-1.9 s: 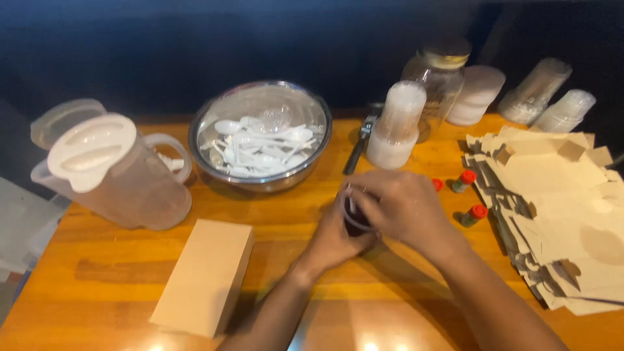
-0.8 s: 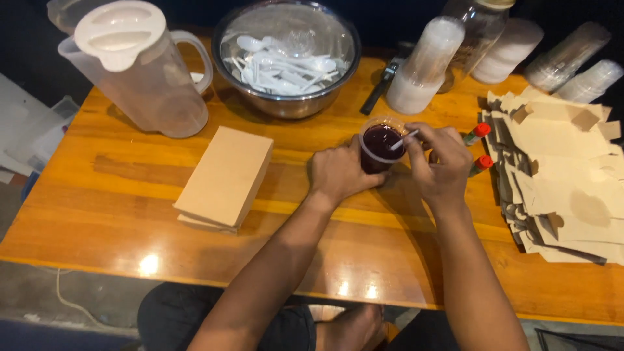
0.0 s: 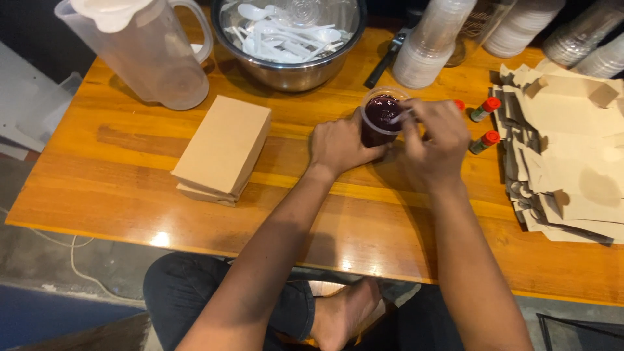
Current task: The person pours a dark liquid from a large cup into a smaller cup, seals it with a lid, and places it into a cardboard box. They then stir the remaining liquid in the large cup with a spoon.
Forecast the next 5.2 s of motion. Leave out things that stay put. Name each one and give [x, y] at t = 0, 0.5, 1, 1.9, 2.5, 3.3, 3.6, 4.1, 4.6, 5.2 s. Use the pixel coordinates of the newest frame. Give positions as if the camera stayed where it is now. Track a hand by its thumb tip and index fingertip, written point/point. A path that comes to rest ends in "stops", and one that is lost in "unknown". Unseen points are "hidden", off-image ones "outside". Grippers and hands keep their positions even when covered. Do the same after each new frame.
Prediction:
large clear plastic cup of dark liquid: [382, 118] [381, 117] [385, 120] [388, 120] [376, 146] [378, 137] stops
white plastic stirring spoon: [401, 117] [393, 118] [398, 115] [396, 115] [388, 141] [386, 147] [393, 147] [385, 146] [385, 144] [388, 133]
left hand: [391, 148]/[361, 114] [391, 149]/[361, 119] [388, 148]/[360, 118] [385, 154]/[361, 133] [373, 190]/[351, 156] [375, 195]/[354, 149] [377, 195]/[354, 145] [374, 192]/[354, 144] [374, 190]/[354, 141] [379, 184]/[353, 137]
right hand: [404, 110]/[403, 103] [396, 114]/[391, 104] [402, 109]/[398, 105] [400, 116]/[394, 111] [397, 136]/[389, 131] [398, 141]/[388, 137] [401, 139]/[391, 137] [391, 137]/[381, 137] [388, 140]/[384, 136] [391, 123]/[385, 119]

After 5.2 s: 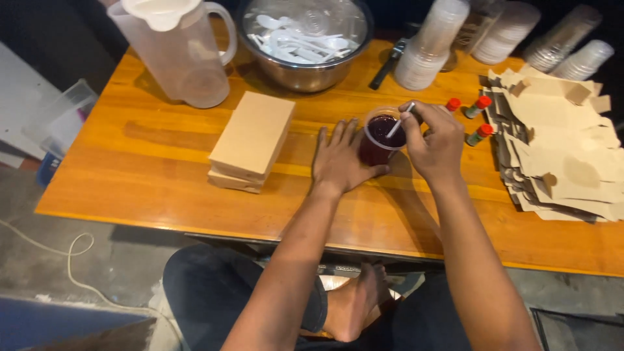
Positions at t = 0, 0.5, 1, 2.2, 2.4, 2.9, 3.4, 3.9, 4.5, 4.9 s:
large clear plastic cup of dark liquid: [383, 136] [383, 136] [383, 136] [383, 136] [383, 136] [383, 136] [383, 136] [394, 118] [418, 112] [416, 115]
white plastic stirring spoon: [400, 121] [439, 96] stops
small clear plastic cup: hidden hidden outside outside outside [445, 183] [375, 138] [369, 90] [387, 120] [383, 122]
left hand: [391, 168]/[365, 129] [401, 156]/[371, 119] [422, 139]/[393, 97] [404, 153]/[381, 106] [406, 159]/[375, 101] [452, 198]/[436, 142] [394, 156]/[353, 117] [385, 111]/[357, 78] [388, 140]/[381, 107] [383, 139]/[376, 110]
right hand: [405, 110]/[400, 106] [463, 85]/[468, 79] outside outside outside [477, 169]/[424, 187] [397, 158]/[429, 109] [386, 121]/[433, 82] [411, 119]/[455, 72] [407, 121]/[447, 75]

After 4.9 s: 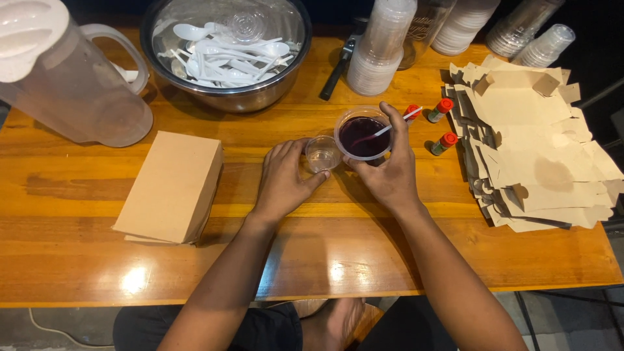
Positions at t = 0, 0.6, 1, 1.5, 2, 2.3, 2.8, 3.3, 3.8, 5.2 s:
large clear plastic cup of dark liquid: [365, 137] [357, 138] [355, 139] [354, 138] stops
right hand: [347, 158]/[385, 103] [345, 156]/[373, 104] [345, 155]/[368, 104] [344, 154]/[367, 102] [344, 153]/[365, 102] [344, 153]/[363, 103] [344, 154]/[360, 103] [344, 155]/[359, 105] stops

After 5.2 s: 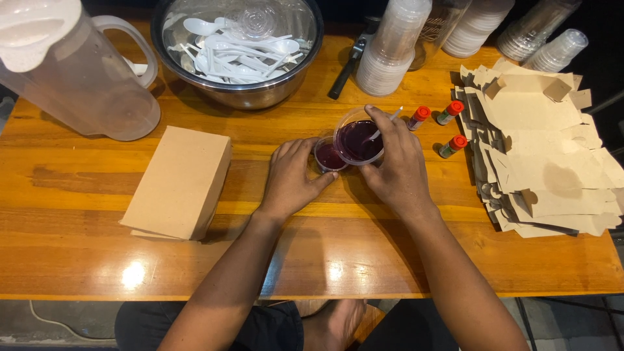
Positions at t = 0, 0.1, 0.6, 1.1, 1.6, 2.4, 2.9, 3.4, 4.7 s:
large clear plastic cup of dark liquid: [361, 138] [360, 139] [360, 138] [360, 139] [359, 139] [359, 139] [358, 140] [379, 136] [379, 128]
left hand: [332, 176]/[324, 143] [333, 174]/[324, 142] [332, 175]/[324, 142] [331, 174]/[323, 142] [331, 177]/[323, 143] [332, 176]/[323, 142] [332, 177]/[323, 142] [333, 179]/[322, 141] [310, 139]/[307, 141]
right hand: [357, 157]/[368, 106] [357, 157]/[368, 107] [357, 158]/[366, 107] [358, 158]/[365, 108] [355, 157]/[363, 106] [356, 157]/[360, 106] [358, 160]/[359, 105] [359, 154]/[403, 95] [257, 26]/[250, 29]

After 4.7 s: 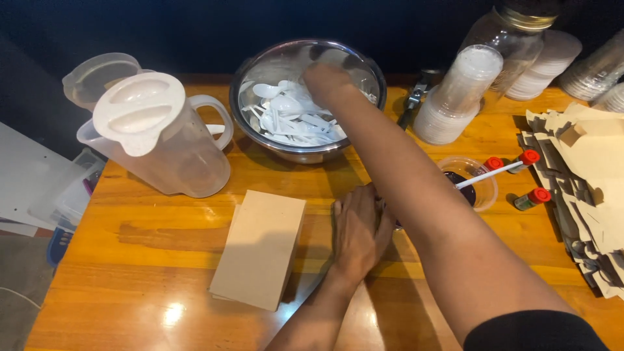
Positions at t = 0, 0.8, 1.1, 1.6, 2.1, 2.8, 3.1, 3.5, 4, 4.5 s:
small clear plastic cup: hidden [404, 214] [400, 230] [410, 217] stops
small clear plastic lid: hidden [350, 93] [402, 222] [410, 212] stops
brown cardboard takeaway box: [259, 249] [259, 249] [259, 249] [259, 249] [259, 249] [259, 249] [259, 249] [259, 249] [360, 281] [357, 295]
left hand: [389, 203]/[382, 203] [386, 203]/[387, 194] [375, 202]/[385, 205] [391, 214]/[387, 204] [390, 212]/[393, 203] [390, 212]/[399, 184] [401, 236]/[394, 237] [317, 270]/[266, 222] [386, 308]/[354, 254] [343, 290]/[347, 241]
right hand: [321, 89]/[314, 91] [360, 86]/[363, 85] [426, 233]/[425, 219] [421, 218]/[426, 215] [422, 219]/[429, 214] [429, 223]/[423, 204] [437, 233]/[433, 257] [481, 291]/[457, 327] [405, 336]/[395, 309] [430, 307]/[439, 331]

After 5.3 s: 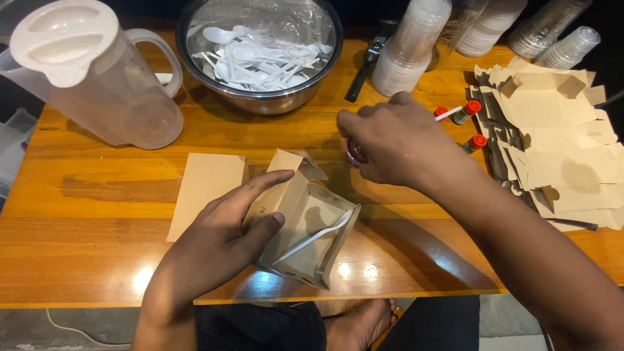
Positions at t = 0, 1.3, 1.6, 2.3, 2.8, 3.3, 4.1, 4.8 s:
small clear plastic cup: [356, 151] hidden hidden hidden [324, 246] [324, 246] hidden hidden
small clear plastic lid: [355, 148] hidden hidden hidden [325, 244] [325, 244] hidden hidden
brown cardboard takeaway box: [302, 221] [303, 204] [303, 204] [306, 206] [341, 209] [351, 218] [353, 220] [357, 220]
left hand: [277, 217]/[291, 174] [279, 212]/[299, 172] [283, 213]/[300, 173] [286, 213]/[303, 174] [327, 208]/[335, 172] [314, 245]/[318, 215] [333, 255]/[344, 224] [340, 262]/[343, 234]
right hand: [368, 154]/[356, 138] [313, 267]/[308, 258] [311, 271]/[309, 264] [314, 255]/[290, 252] [371, 196]/[349, 132] [386, 205]/[369, 191] [383, 238]/[381, 231] [358, 269]/[347, 278]

